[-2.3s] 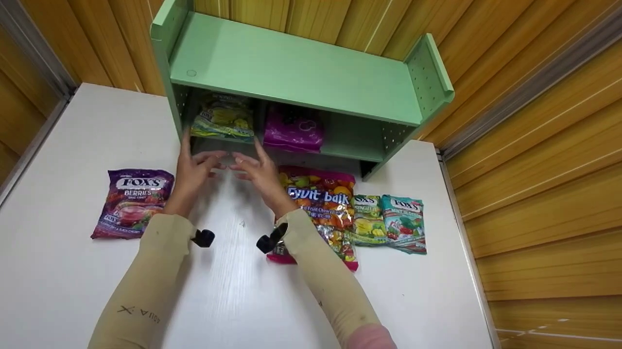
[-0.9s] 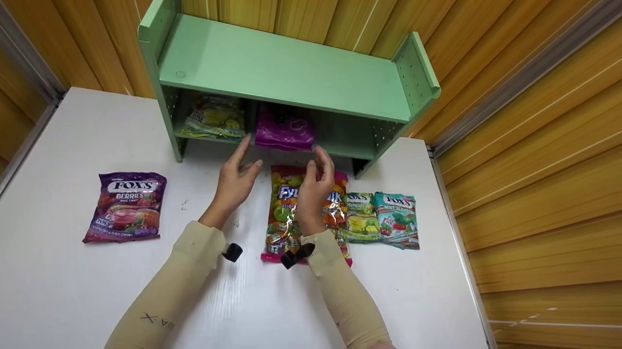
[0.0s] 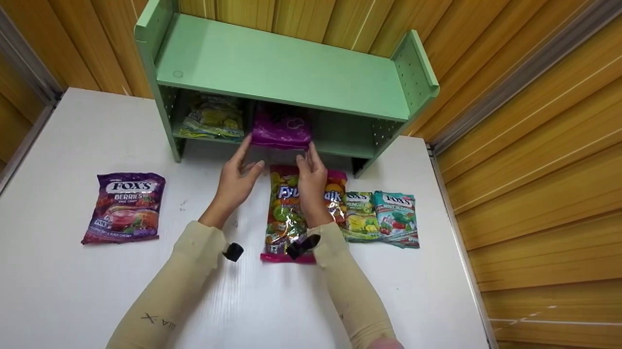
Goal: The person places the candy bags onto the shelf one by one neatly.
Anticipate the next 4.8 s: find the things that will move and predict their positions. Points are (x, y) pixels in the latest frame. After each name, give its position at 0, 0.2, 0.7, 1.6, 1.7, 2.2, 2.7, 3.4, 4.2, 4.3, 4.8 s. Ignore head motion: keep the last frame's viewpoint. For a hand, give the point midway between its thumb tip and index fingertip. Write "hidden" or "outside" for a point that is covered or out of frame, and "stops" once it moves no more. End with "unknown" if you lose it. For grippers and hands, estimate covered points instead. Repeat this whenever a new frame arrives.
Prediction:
large Fruit baik candy bag: (306, 214) (306, 214) (306, 214) (306, 214) (306, 214) (306, 214) (306, 214) (306, 214) (298, 214) (296, 214) (284, 211)
left hand: (262, 151) (260, 150) (257, 147) (254, 154) (255, 156) (260, 172) (265, 189) (275, 205) (271, 208) (269, 207) (258, 204)
right hand: (312, 150) (310, 149) (307, 147) (315, 156) (317, 159) (339, 181) (350, 194) (349, 207) (338, 206) (336, 206) (323, 205)

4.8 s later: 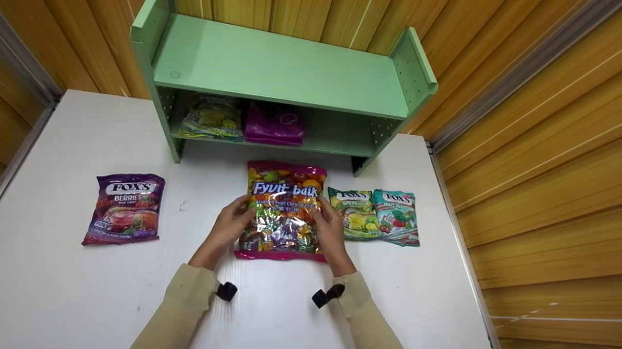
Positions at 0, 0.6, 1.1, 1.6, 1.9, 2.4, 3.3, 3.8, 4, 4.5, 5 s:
large Fruit baik candy bag: (284, 210) (271, 208) stops
purple Fox's Berries candy bag: (124, 208) (124, 208) (124, 208) (124, 208) (125, 208) (127, 208) (160, 209) (173, 209) (176, 210) (184, 210) (195, 210)
green and yellow Fox's Spring Tea candy bag: (355, 213) (355, 213) (355, 213) (355, 213) (355, 213) (355, 213) (344, 213) (338, 216) (338, 217) (339, 221) (344, 224)
teal Fox's Mint Blossom candy bag: (397, 217) (397, 217) (397, 217) (397, 217) (396, 216) (396, 216) (386, 216) (380, 217) (379, 217) (375, 216) (373, 205)
left hand: (258, 204) (246, 199) (229, 199) (157, 194) (139, 199) (140, 201) (174, 207) (186, 209) (189, 209) (198, 209) (208, 209)
right hand: (322, 204) (308, 201) (321, 201) (383, 203) (405, 208) (398, 212) (379, 216) (367, 223) (365, 228) (369, 226) (377, 225)

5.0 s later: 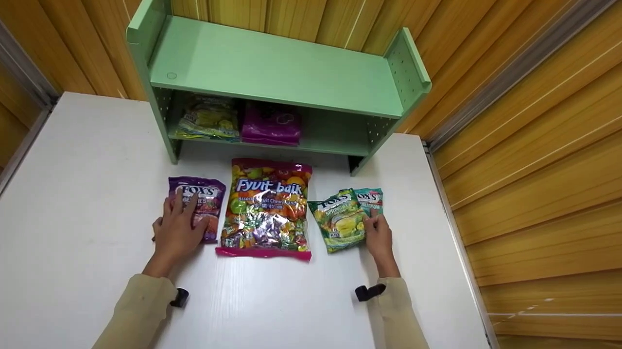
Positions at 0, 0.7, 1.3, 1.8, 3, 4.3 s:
green and yellow Fox's Spring Tea candy bag: (339, 221) (342, 222) (364, 212) (363, 212) (342, 211) (337, 210)
teal Fox's Mint Blossom candy bag: (369, 204) (358, 198) (336, 215) (336, 215) (317, 215) (312, 214)
left hand: (205, 209) (211, 209) (211, 210) (209, 207) (265, 208) (337, 227)
right hand: (373, 224) (376, 228) (393, 220) (384, 213) (362, 212) (366, 213)

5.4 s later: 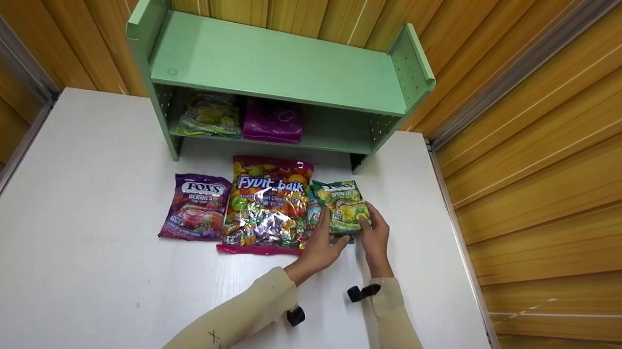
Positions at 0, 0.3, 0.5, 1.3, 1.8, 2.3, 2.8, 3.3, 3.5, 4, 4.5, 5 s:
green and yellow Fox's Spring Tea candy bag: (343, 207) (344, 202) (345, 200) (343, 180) (343, 170) (337, 165) (335, 160) (335, 157) (335, 155) (335, 149) (333, 141) (331, 134)
left hand: (341, 223) (342, 220) (342, 218) (340, 199) (336, 185) (330, 178) (328, 173) (328, 167) (328, 166) (328, 168) (328, 170) (322, 180)
right hand: (369, 211) (370, 209) (370, 206) (370, 187) (369, 176) (362, 171) (353, 173) (354, 167) (354, 165) (353, 159) unknown

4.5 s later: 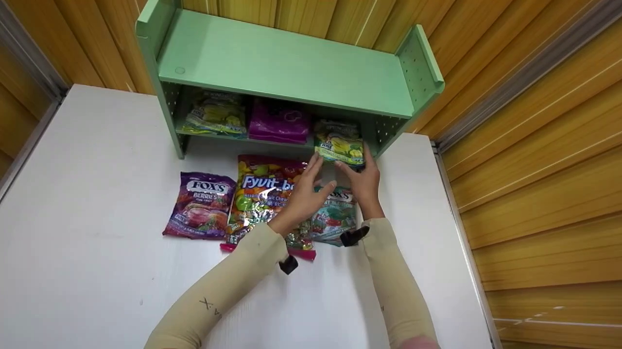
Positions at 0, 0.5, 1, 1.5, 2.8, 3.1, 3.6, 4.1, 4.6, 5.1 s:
green and yellow Fox's Spring Tea candy bag: (339, 142) (337, 135) (336, 131) stops
left hand: (334, 171) (327, 181) (305, 189) unknown

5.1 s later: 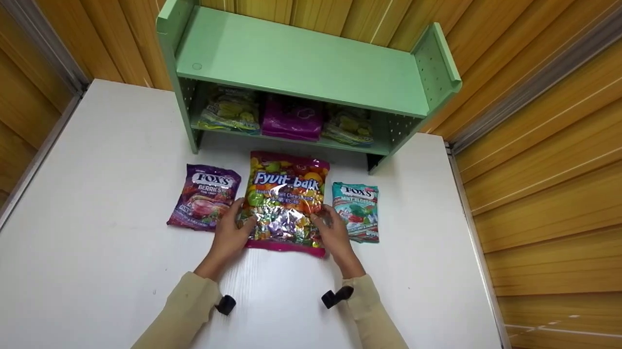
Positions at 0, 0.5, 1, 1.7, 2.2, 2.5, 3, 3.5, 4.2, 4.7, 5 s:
large Fruit baik candy bag: (287, 202) (286, 204) (289, 210) (289, 211) (290, 207) (291, 202) (294, 195) (297, 186) (302, 169) (307, 145) (310, 126)
left hand: (254, 210) (255, 211) (263, 210) (265, 213) (264, 213) (264, 211) (266, 209) (268, 204) (269, 191) (271, 167) (273, 147)
right hand: (323, 211) (322, 211) (321, 211) (313, 220) (313, 221) (314, 220) (318, 217) (321, 213) (327, 202) (332, 178) (335, 161)

